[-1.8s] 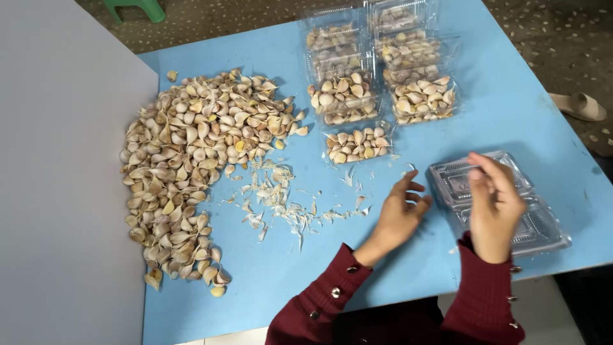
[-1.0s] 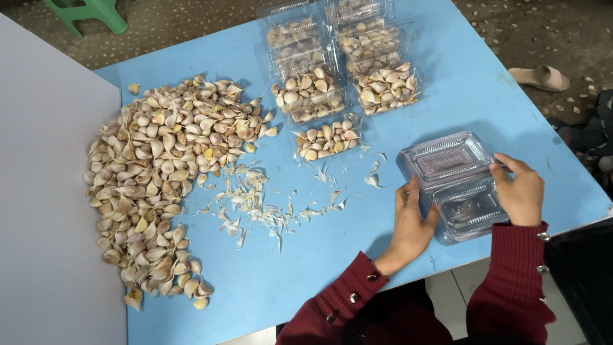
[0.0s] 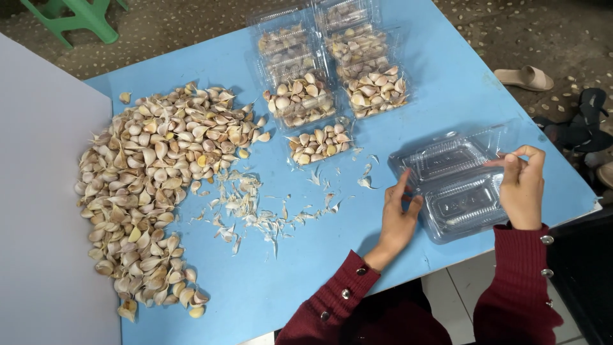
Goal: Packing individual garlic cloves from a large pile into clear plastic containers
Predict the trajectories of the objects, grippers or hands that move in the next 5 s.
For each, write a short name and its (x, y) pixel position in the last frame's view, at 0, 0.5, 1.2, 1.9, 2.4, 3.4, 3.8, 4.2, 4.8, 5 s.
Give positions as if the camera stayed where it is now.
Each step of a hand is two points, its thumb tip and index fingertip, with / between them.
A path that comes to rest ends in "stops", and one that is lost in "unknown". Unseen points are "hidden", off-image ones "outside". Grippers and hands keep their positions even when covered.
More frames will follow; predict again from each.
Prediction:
clear plastic clamshell container: (462, 177) (482, 177) (252, 192) (235, 203) (206, 211) (183, 226) (170, 233) (128, 248) stops
left hand: (418, 197)/(407, 170) (425, 190)/(431, 185) (243, 183)/(252, 189) (233, 193)/(231, 189) (209, 194)/(206, 189) (210, 203)/(201, 184) (216, 200)/(214, 185) (194, 202)/(190, 186) (184, 196)/(162, 177) (175, 182)/(154, 161)
right hand: (511, 153)/(516, 157) (539, 154)/(544, 155) (315, 157)/(316, 137) (305, 177)/(303, 154) (292, 193)/(285, 182) (296, 189)/(291, 182) (287, 177)/(278, 172) (228, 183)/(216, 177) (177, 163)/(168, 142) (187, 167)/(173, 145)

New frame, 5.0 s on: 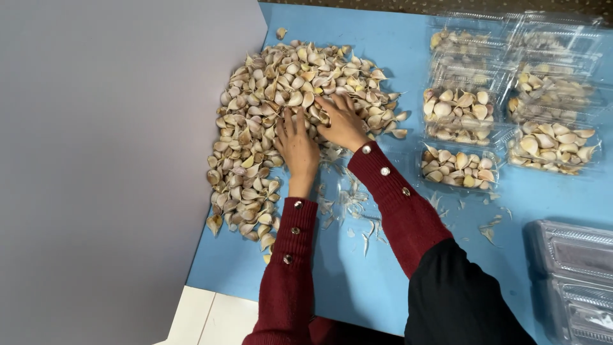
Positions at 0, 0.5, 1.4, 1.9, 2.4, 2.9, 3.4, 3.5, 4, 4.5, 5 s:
plump white garlic clove: hidden hidden hidden (314, 154) (374, 186) (394, 208) (396, 202) (398, 203) (406, 219) hidden hidden
yellowish garlic clove: hidden hidden hidden (369, 135) (422, 195) (412, 206) (420, 198) (420, 198) hidden hidden hidden
left hand: (302, 136)/(298, 108) (297, 152)/(305, 139) (299, 168)/(294, 149) (323, 152)/(315, 144) (386, 197)/(382, 181) (402, 219)/(406, 203) (402, 211)/(404, 194) (401, 211)/(405, 194) (403, 214)/(406, 204) (404, 223)/(406, 210) (400, 217)/(402, 203)
right hand: (318, 127)/(316, 100) (322, 149)/(305, 128) (314, 158)/(316, 155) (366, 141)/(362, 134) (417, 201)/(415, 185) (409, 210)/(407, 198) (419, 202)/(417, 192) (418, 202)/(417, 193) (413, 205)/(407, 199) (417, 203)/(411, 200) (413, 209)/(412, 203)

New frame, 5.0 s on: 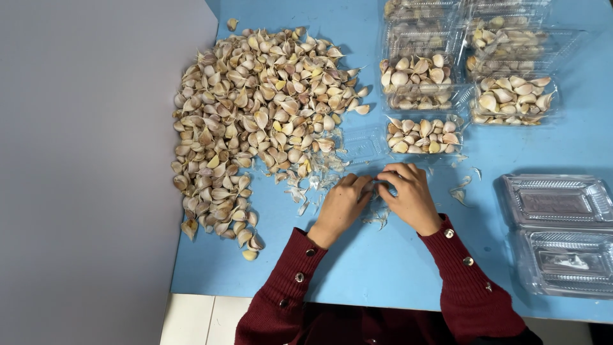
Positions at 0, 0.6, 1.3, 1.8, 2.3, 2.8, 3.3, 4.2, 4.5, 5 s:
slim tan garlic clove: hidden hidden hidden hidden hidden (260, 150) (284, 142) (339, 173) (355, 183) (351, 180)
small beige garlic clove: hidden hidden hidden hidden hidden (302, 172) (330, 157) (368, 174) stops
left hand: (369, 194)/(369, 180) (369, 194)/(369, 180) (332, 169)/(334, 158) (268, 159)/(260, 142) (274, 165)/(269, 153) (262, 159)/(253, 145) (291, 146)/(277, 129) (351, 192)/(352, 186) (355, 193)/(356, 175) (356, 188)/(355, 176)
right hand: (381, 185)/(379, 179) (386, 186)/(377, 173) (380, 185)/(374, 176) (336, 171)/(325, 166) (305, 181)/(294, 169) (301, 177)/(292, 169) (329, 160)/(322, 157) (368, 178)/(364, 170) (367, 180)/(362, 170) (371, 177)/(360, 173)

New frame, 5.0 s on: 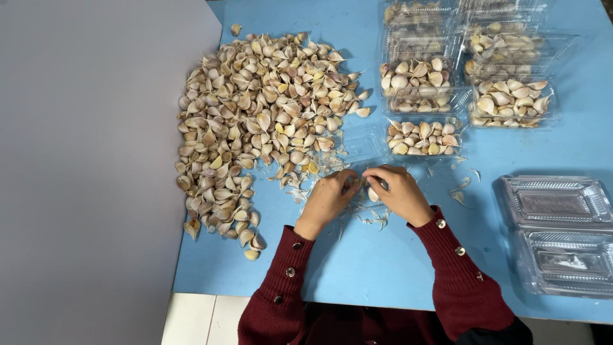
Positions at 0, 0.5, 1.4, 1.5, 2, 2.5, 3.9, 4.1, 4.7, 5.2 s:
round pale garlic clove: hidden hidden hidden hidden hidden hidden hidden (306, 149) (381, 167) (385, 170)
pointed pale garlic clove: hidden hidden hidden hidden hidden hidden (280, 148) (291, 150) (344, 171) hidden
left hand: (357, 189)/(357, 177) (355, 186)/(354, 177) (357, 189)/(360, 171) (357, 188)/(360, 169) (291, 160)/(293, 147) (286, 167)/(280, 157) (280, 153)/(276, 140) (295, 152)/(290, 138) (355, 175)/(354, 163) (344, 173)/(344, 165)
right hand: (373, 178)/(362, 174) (372, 182)/(370, 181) (373, 191)/(366, 181) (373, 190)/(365, 181) (369, 179)/(362, 176) (316, 172)/(306, 168) (295, 162)/(292, 149) (307, 157)/(300, 144) (375, 172)/(377, 159) (378, 171)/(378, 163)

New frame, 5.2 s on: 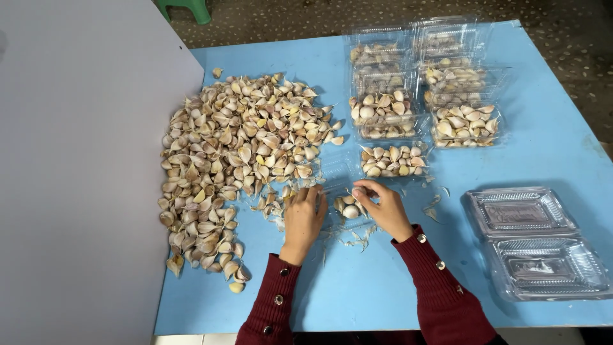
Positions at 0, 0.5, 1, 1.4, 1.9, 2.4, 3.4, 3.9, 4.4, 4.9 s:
round pale garlic clove: (359, 192) (361, 202) (370, 193) (373, 192) (357, 199) (341, 207) (334, 209) (338, 209) (342, 209) (333, 209)
pointed pale garlic clove: hidden hidden hidden hidden hidden hidden hidden (332, 210) (333, 211) (320, 209)
left hand: (322, 197)/(321, 189) (324, 197)/(325, 188) (325, 196)/(324, 187) (322, 195)/(322, 186) (330, 200)/(327, 191) (327, 208)/(322, 202) (324, 209)/(319, 204) (323, 208)/(318, 205) (326, 209)/(321, 203) (312, 199)/(311, 195)
right hand: (353, 192)/(353, 185) (360, 202)/(357, 197) (362, 200)/(361, 191) (369, 191)/(365, 188) (358, 198)/(350, 196) (336, 214)/(335, 200) (334, 213)/(331, 206) (345, 207)/(337, 204) (345, 209)/(336, 202) (343, 210)/(336, 207)

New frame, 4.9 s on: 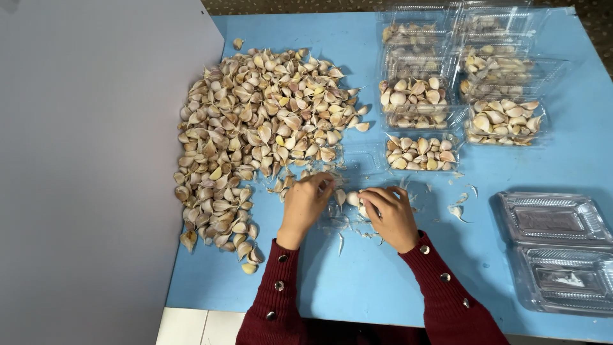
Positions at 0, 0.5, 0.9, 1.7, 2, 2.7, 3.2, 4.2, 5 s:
thin beige garlic clove: hidden hidden hidden hidden (274, 166) (336, 179) (339, 179) (335, 184) (331, 186)
small pinkish garlic clove: hidden hidden hidden (301, 175) (349, 170) (377, 179) (365, 184) (358, 189) (352, 190)
left hand: (334, 186)/(333, 182) (283, 183)/(281, 177) (283, 185)/(281, 180) (262, 173)/(259, 162) (279, 165)/(279, 156) (339, 181)/(343, 174) (340, 182)/(339, 172) (340, 190)/(339, 183) (334, 192)/(336, 182)
right hand: (366, 200)/(359, 196) (343, 192)/(333, 191) (296, 193)/(286, 182) (308, 178)/(296, 174) (348, 174)/(341, 162) (376, 180)/(372, 172) (366, 186)/(362, 177) (359, 192)/(355, 183) (357, 193)/(350, 184)

